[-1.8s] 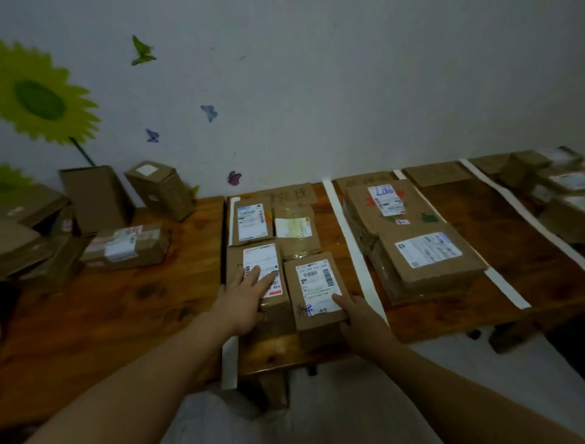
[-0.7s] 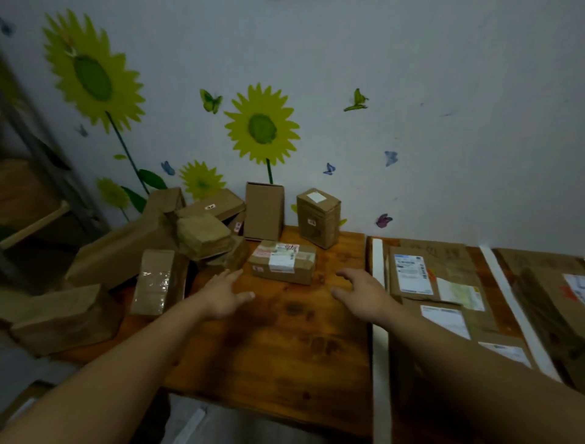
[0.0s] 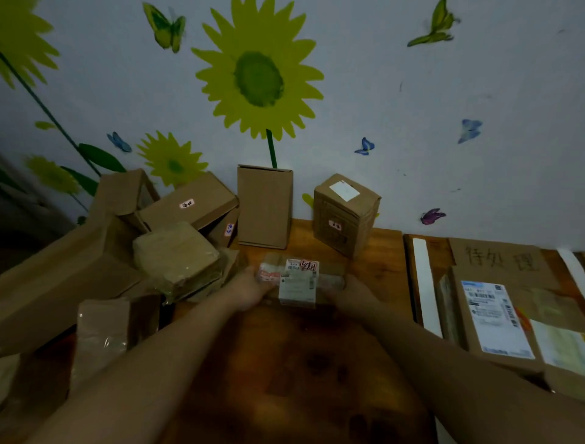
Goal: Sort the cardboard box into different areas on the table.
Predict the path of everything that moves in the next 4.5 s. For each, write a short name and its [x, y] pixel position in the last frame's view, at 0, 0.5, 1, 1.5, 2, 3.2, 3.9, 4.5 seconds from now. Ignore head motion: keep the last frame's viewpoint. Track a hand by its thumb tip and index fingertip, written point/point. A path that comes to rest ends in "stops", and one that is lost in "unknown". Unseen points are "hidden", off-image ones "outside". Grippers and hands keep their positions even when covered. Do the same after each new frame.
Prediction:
flat box with red-printed tape: [301, 281] [319, 247] [372, 347] outside outside outside stops
crumpled oblong cardboard box: [114, 339] [114, 339] [114, 339] [114, 339] [114, 339] [114, 339] [132, 333] [154, 339]
left hand: [279, 280]/[273, 274] [282, 248]/[269, 228] [313, 332]/[308, 304] outside/[571, 420] outside outside/[359, 390] [55, 387]/[32, 337] [103, 341]/[108, 337]
right hand: [322, 287]/[325, 284] [347, 256]/[367, 236] [423, 398]/[462, 355] outside unknown

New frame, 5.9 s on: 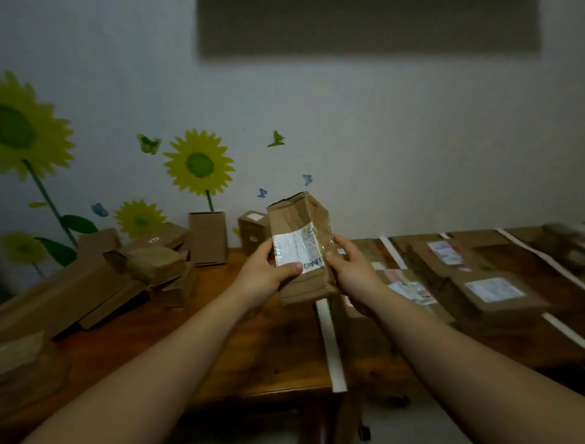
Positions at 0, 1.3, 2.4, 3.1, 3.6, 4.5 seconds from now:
crumpled oblong cardboard box: [303, 249] [516, 254] [547, 334] [532, 329] stops
left hand: [302, 268]/[291, 239] [502, 254]/[508, 251] [533, 344]/[501, 327] [510, 309]/[479, 292] [354, 285]/[327, 263] [221, 228]/[207, 218]
right hand: [325, 252]/[329, 233] [533, 236]/[552, 216] [566, 345]/[561, 326] [540, 306]/[536, 291] [398, 273]/[394, 256] [258, 223]/[262, 220]

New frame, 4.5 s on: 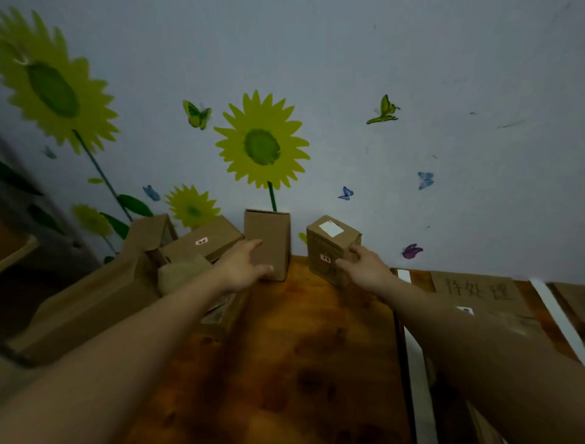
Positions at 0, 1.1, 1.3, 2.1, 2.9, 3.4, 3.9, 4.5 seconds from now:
box with blue-white label and white sticker: [333, 249] [328, 247] [327, 233] [431, 316] outside outside [556, 348] [514, 357]
left hand: [276, 266]/[259, 239] [304, 260]/[303, 244] [298, 256]/[294, 228] [384, 360]/[382, 295] outside outside [549, 316]/[507, 309] [506, 356]/[484, 314]
right hand: [336, 259]/[343, 248] [334, 263]/[345, 246] [331, 257]/[347, 236] [439, 398]/[475, 378] outside outside outside [580, 380]/[566, 344]

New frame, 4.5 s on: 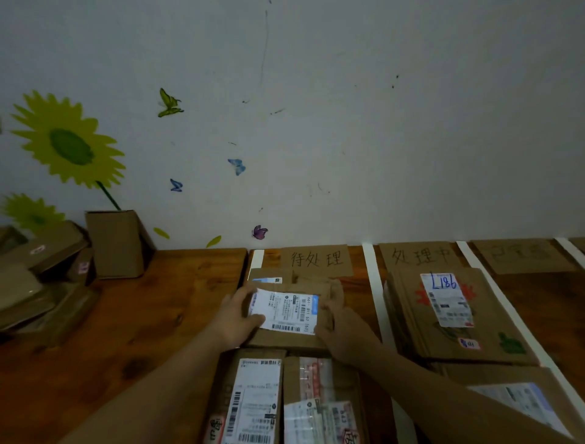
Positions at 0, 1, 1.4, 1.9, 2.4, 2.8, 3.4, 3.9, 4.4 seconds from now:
small yellowish tape-wrapped box: [10, 294] [10, 294] [11, 296] [29, 286] outside outside outside hidden outside
left hand: [263, 315]/[257, 282] outside outside outside outside outside outside unknown
right hand: [315, 324]/[321, 296] outside/[14, 319] outside/[5, 285] outside/[13, 273] outside outside outside unknown

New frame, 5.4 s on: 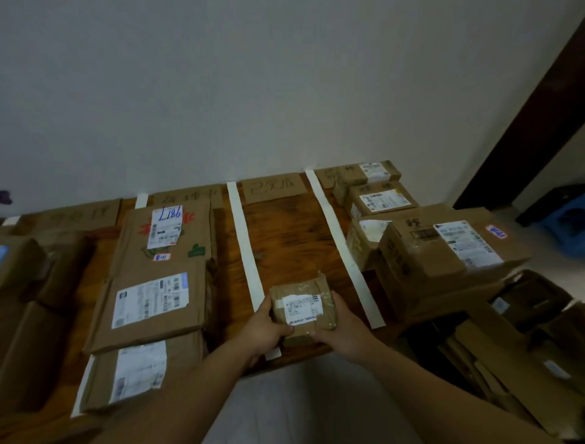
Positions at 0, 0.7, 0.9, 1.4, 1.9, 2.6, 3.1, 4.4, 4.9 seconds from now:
small yellowish tape-wrapped box: [303, 309] [300, 313] [299, 310] [287, 269] [267, 219] [256, 222] stops
left hand: [293, 328]/[280, 291] [291, 329]/[274, 293] [290, 330]/[277, 293] [283, 276]/[271, 250] [262, 221]/[259, 209] outside outside unknown
right hand: [303, 328]/[315, 285] [304, 330]/[310, 291] [303, 325]/[310, 288] [289, 282]/[299, 252] [270, 233]/[274, 213] outside/[33, 206] outside outside outside

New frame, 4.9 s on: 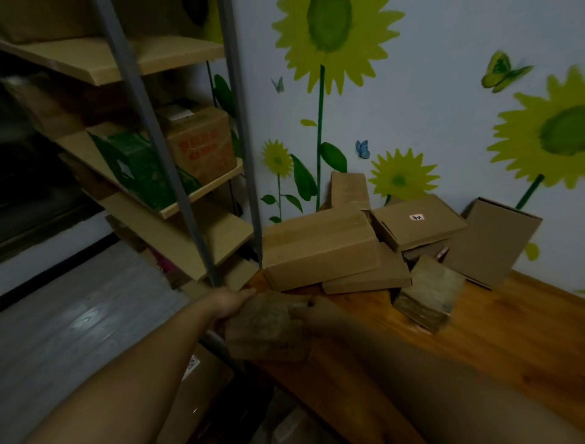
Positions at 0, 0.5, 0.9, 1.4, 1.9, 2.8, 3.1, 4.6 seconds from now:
glossy taped box with large white label: [270, 327] [337, 389] outside hidden hidden hidden hidden hidden
left hand: [254, 287]/[245, 304] [312, 345]/[310, 339] [475, 399]/[467, 340] outside unknown
right hand: [292, 315]/[294, 318] [385, 343]/[393, 353] outside unknown

